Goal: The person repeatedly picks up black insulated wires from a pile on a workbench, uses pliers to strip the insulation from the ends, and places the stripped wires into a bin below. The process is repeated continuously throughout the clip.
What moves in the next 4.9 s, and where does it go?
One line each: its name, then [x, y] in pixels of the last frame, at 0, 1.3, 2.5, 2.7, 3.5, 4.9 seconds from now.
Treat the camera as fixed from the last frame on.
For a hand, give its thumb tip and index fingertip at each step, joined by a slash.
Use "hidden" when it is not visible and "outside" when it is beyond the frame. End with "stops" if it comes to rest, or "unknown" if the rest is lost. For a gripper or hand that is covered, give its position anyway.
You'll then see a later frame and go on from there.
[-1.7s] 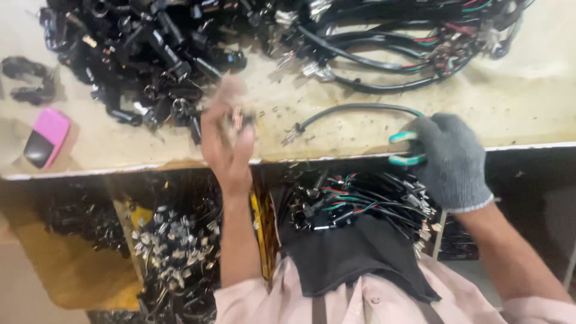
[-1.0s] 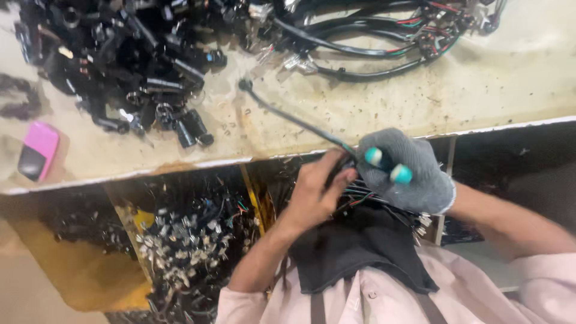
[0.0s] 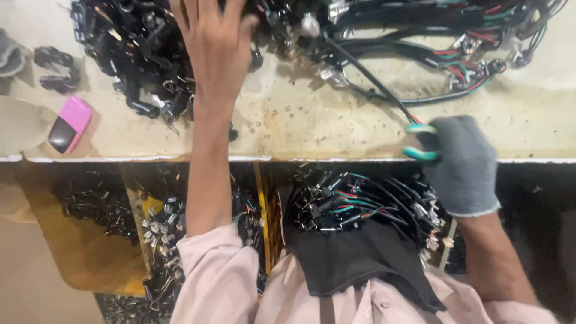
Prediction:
teal-handled pliers: [423, 142] [374, 235] [391, 150] [404, 139] [423, 131] [431, 96]
black sleeved wire: [371, 77] [319, 149] hidden hidden hidden hidden
black sleeved wire: hidden hidden [372, 109] [342, 104] [355, 132] hidden
left hand: [254, 11]/outside [374, 193]/[380, 182] [260, 33]/[285, 2] [256, 30]/[270, 11] [257, 103]/[243, 111] [306, 89]/[310, 61]
right hand: [415, 138]/[430, 130] [383, 210]/[378, 199] [415, 145]/[405, 125] [427, 147]/[418, 127] [416, 133]/[427, 123] [431, 100]/[450, 100]

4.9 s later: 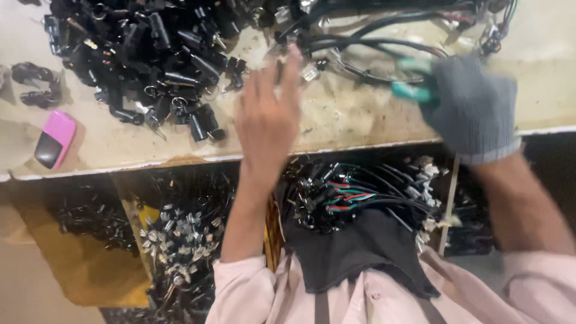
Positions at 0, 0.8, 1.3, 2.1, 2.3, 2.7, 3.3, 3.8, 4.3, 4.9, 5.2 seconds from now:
teal-handled pliers: [414, 80] [396, 167] [439, 110] [391, 128] [390, 126] [441, 150] [501, 176] [350, 122] [403, 155] [431, 97] [366, 216]
black sleeved wire: [369, 43] [338, 99] [319, 121] hidden hidden hidden hidden hidden hidden hidden hidden
black sleeved wire: hidden [366, 35] [366, 35] [340, 118] [334, 121] [345, 101] [308, 156] hidden hidden hidden hidden
black sleeved wire: hidden [414, 82] [414, 82] [414, 82] [414, 82] [414, 82] [414, 82] [326, 90] [343, 111] [355, 94] [292, 123]
black key lock cylinder: hidden [349, 171] [339, 186] hidden hidden hidden hidden hidden hidden hidden hidden
black key lock cylinder: hidden hidden hidden hidden [266, 94] [326, 162] [348, 192] hidden hidden hidden hidden
black key lock cylinder: [207, 120] [207, 120] [207, 120] [207, 120] [207, 120] [207, 120] [207, 120] [208, 119] [243, 118] [347, 174] [335, 175]
left hand: [287, 82]/[288, 53] [359, 172]/[354, 158] [353, 193]/[343, 155] [233, 90]/[255, 88] [258, 104]/[239, 83] [333, 166]/[335, 142] [364, 202]/[364, 179] [228, 131]/[190, 110] [259, 128]/[242, 105] [357, 185]/[356, 163] [351, 176]/[358, 164]
right hand: [414, 84]/[433, 82] [376, 176]/[377, 163] [398, 128]/[402, 127] [397, 127]/[405, 119] [402, 133]/[413, 113] [399, 153]/[408, 121] [439, 187]/[441, 195] [373, 114]/[370, 108] [421, 147]/[393, 130] [415, 111]/[416, 102] [366, 194]/[364, 187]

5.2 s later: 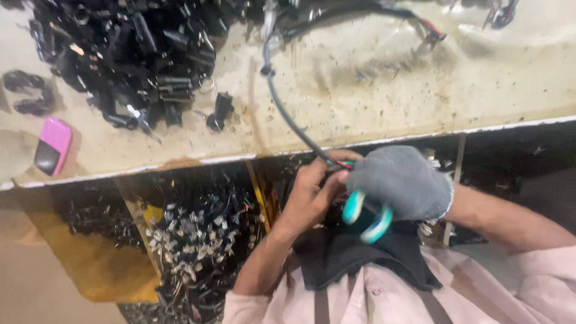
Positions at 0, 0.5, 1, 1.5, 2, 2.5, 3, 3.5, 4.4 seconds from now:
teal-handled pliers: [367, 214] [368, 150] [392, 223] [455, 168] [481, 98] [391, 116] [369, 214] [417, 121] [372, 196]
black sleeved wire: [288, 121] [297, 107] [324, 119] [305, 123] [371, 116] hidden hidden hidden hidden
black sleeved wire: [360, 7] [360, 7] [360, 7] [360, 7] [360, 7] [352, 52] [293, 131] [302, 100] [279, 142]
black key lock cylinder: [333, 174] [339, 149] [355, 172] [350, 166] hidden hidden hidden hidden hidden
black key lock cylinder: [221, 110] [221, 110] [221, 110] [221, 110] [221, 110] [246, 117] [335, 172] [347, 144] [334, 176]
left hand: [350, 174]/[357, 161] [351, 145]/[352, 126] [360, 166]/[377, 159] [359, 169]/[361, 155] [357, 198]/[373, 158] [256, 117]/[257, 103] [350, 168]/[360, 159] [358, 139]/[363, 140] [351, 175]/[354, 167]
right hand: [366, 192]/[364, 185] [371, 147]/[372, 130] [380, 199]/[370, 191] [401, 163]/[409, 162] [442, 90]/[430, 81] [401, 122]/[404, 107] [370, 188]/[365, 181] [385, 127]/[388, 117] [365, 178]/[363, 173]

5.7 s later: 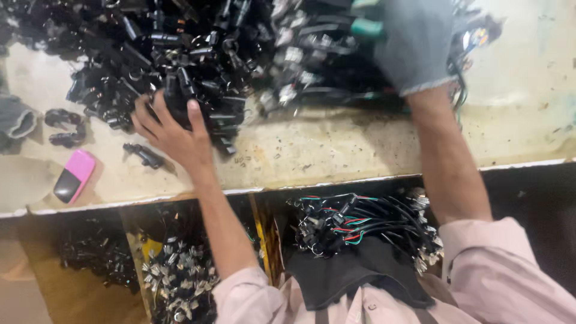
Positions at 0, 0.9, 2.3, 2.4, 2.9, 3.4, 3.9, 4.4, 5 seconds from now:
teal-handled pliers: [369, 16] [373, 166] [446, 152] [416, 144] [384, 167] [398, 152] [429, 194] [349, 99] [361, 175]
black sleeved wire: hidden [333, 136] [353, 166] hidden hidden hidden hidden hidden hidden
black sleeved wire: hidden hidden hidden hidden [344, 129] [344, 122] [307, 157] [372, 203] [412, 265]
black key lock cylinder: hidden hidden [270, 168] [270, 168] [271, 165] [335, 205] [337, 209] hidden hidden
bundle of black wires: [360, 63] [365, 102] stops
left hand: [195, 103]/[166, 95] [272, 145]/[256, 139] [366, 240]/[369, 200] [346, 243]/[369, 209] [275, 172]/[274, 154] [337, 213]/[344, 195] [346, 214]/[347, 198] [392, 275]/[414, 227] [243, 180]/[236, 160]
right hand: [391, 26]/[390, 12] [383, 171]/[381, 150] [414, 169]/[415, 158] [405, 127]/[403, 112] [383, 164]/[387, 147] [384, 157]/[391, 141] [381, 197]/[378, 183] [337, 102]/[342, 100] [369, 150]/[364, 138]

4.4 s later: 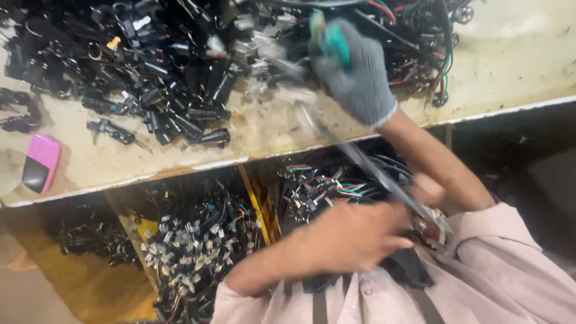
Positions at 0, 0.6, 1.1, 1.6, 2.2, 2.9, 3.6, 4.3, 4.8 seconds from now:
teal-handled pliers: [331, 40] [350, 131] [373, 84] [356, 76] [357, 140] [362, 210] [364, 166] [396, 107] [423, 77]
black sleeved wire: [364, 162] [409, 222] [409, 222] [409, 222] [409, 222] hidden hidden hidden hidden
black sleeved wire: hidden [307, 100] [311, 85] [303, 77] [301, 120] [275, 146] [272, 143] hidden hidden
black sleeved wire: hidden hidden hidden hidden [332, 86] [332, 86] [332, 86] [329, 85] [348, 80]
black key lock cylinder: [214, 138] [216, 140] [302, 154] [298, 151] [293, 147] [323, 174] [326, 177] hidden hidden
black key lock cylinder: hidden hidden hidden [209, 117] [209, 117] [209, 117] [209, 117] [209, 117] [261, 163]
left hand: [387, 234]/[410, 183] [223, 149]/[213, 128] [301, 168]/[316, 141] [343, 132]/[339, 90] [305, 152]/[305, 128] [337, 174]/[343, 167] [332, 179]/[334, 165] [330, 218]/[331, 175] [271, 177]/[254, 153]
right hand: [318, 45]/[323, 42] [359, 101]/[352, 87] [368, 96]/[370, 77] [361, 92]/[358, 76] [366, 138]/[370, 119] [351, 188]/[340, 175] [347, 177]/[347, 160] [379, 106]/[386, 96] [389, 101]/[391, 84]

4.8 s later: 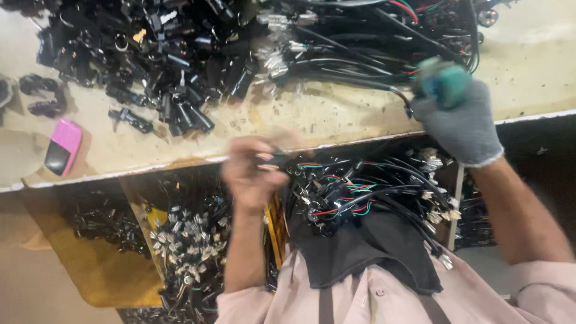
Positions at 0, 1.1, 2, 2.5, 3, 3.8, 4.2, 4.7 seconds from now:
teal-handled pliers: [441, 83] [500, 125] [468, 124] [438, 112] [402, 206] [478, 172] [534, 147] [348, 80]
black sleeved wire: [364, 83] [325, 134] hidden hidden hidden hidden hidden hidden
black sleeved wire: hidden hidden [469, 39] [485, 40] [436, 86] [440, 161] [362, 109] hidden
black key lock cylinder: [275, 160] [359, 197] hidden hidden hidden hidden hidden hidden
black key lock cylinder: hidden hidden [245, 132] [312, 167] [359, 167] [361, 181] [362, 189] hidden
left hand: [284, 175]/[269, 150] [379, 206]/[375, 163] [242, 153]/[234, 124] [324, 157]/[328, 156] [363, 167]/[372, 152] [409, 239]/[432, 209] [379, 199]/[384, 166] [274, 123]/[275, 110]
right hand: [405, 106]/[408, 89] [424, 163]/[431, 157] [470, 118]/[481, 107] [428, 114]/[449, 105] [396, 181]/[393, 164] [541, 131]/[562, 138] [485, 169]/[479, 168] [347, 88]/[367, 68]

